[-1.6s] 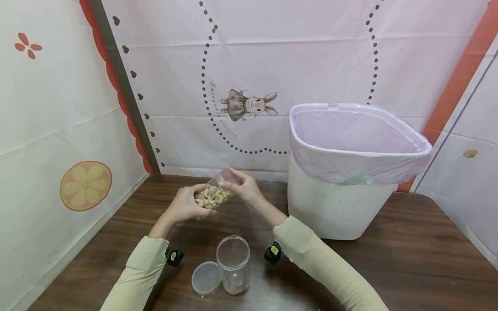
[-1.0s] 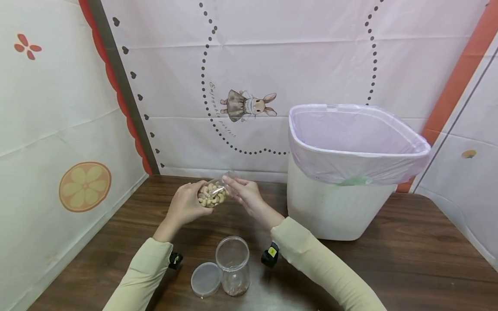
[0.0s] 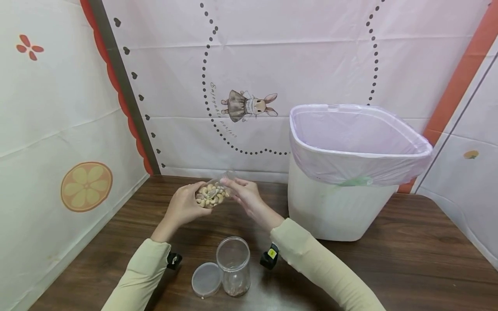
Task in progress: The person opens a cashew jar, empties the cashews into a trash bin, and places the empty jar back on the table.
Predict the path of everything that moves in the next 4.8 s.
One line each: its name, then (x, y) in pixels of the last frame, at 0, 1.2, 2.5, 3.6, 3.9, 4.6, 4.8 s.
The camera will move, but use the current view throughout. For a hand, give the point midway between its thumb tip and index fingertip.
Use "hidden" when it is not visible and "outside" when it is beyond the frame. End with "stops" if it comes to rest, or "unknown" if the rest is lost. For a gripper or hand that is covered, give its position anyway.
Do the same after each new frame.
clear plastic cashew jar: (212, 193) (213, 193) (215, 195) (212, 195) (210, 196) (204, 197) (201, 196)
left hand: (206, 197) (208, 200) (207, 200) (205, 201) (203, 201) (195, 203) (192, 203)

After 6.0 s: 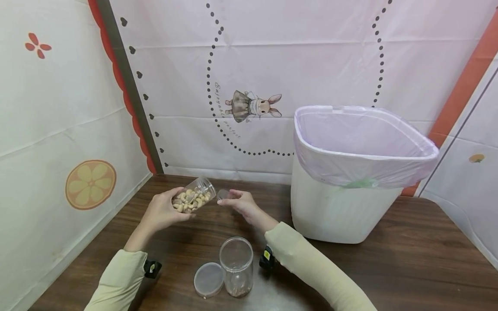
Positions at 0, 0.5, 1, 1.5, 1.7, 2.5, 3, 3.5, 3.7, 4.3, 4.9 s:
clear plastic cashew jar: (195, 195) (195, 195) (196, 195) (199, 195) (199, 195) (199, 197) (198, 197) (200, 195) (201, 193) (204, 189) (208, 181)
clear plastic jar lid: (224, 197) (222, 201) (222, 204) (222, 206) (222, 206) (219, 213) stops
left hand: (185, 202) (185, 203) (187, 202) (189, 202) (190, 202) (190, 203) (189, 204) (190, 202) (192, 200) (195, 195) (200, 187)
right hand: (221, 197) (218, 201) (218, 203) (216, 204) (216, 204) (212, 206) (215, 203) (223, 199) (226, 196) (231, 188) (243, 179)

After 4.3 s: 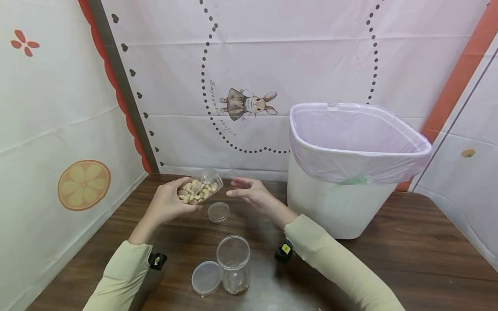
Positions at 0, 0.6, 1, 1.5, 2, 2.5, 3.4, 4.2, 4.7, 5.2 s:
clear plastic cashew jar: (201, 187) (205, 179) (209, 176) (213, 174) (218, 170) (224, 163) (236, 151) (245, 140) (254, 130) (264, 123)
left hand: (192, 194) (198, 186) (201, 183) (206, 180) (209, 175) (217, 169) (230, 157) (240, 147) (247, 139) (257, 133)
right hand: (228, 186) (240, 176) (245, 174) (249, 172) (252, 167) (265, 146) (311, 121) (357, 107) (395, 98) (419, 99)

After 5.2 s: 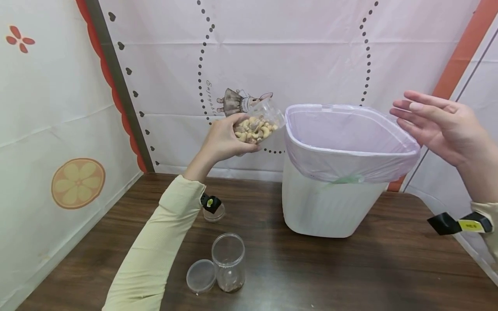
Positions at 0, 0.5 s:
clear plastic cashew jar: (259, 123) (266, 115)
left hand: (253, 133) (261, 124)

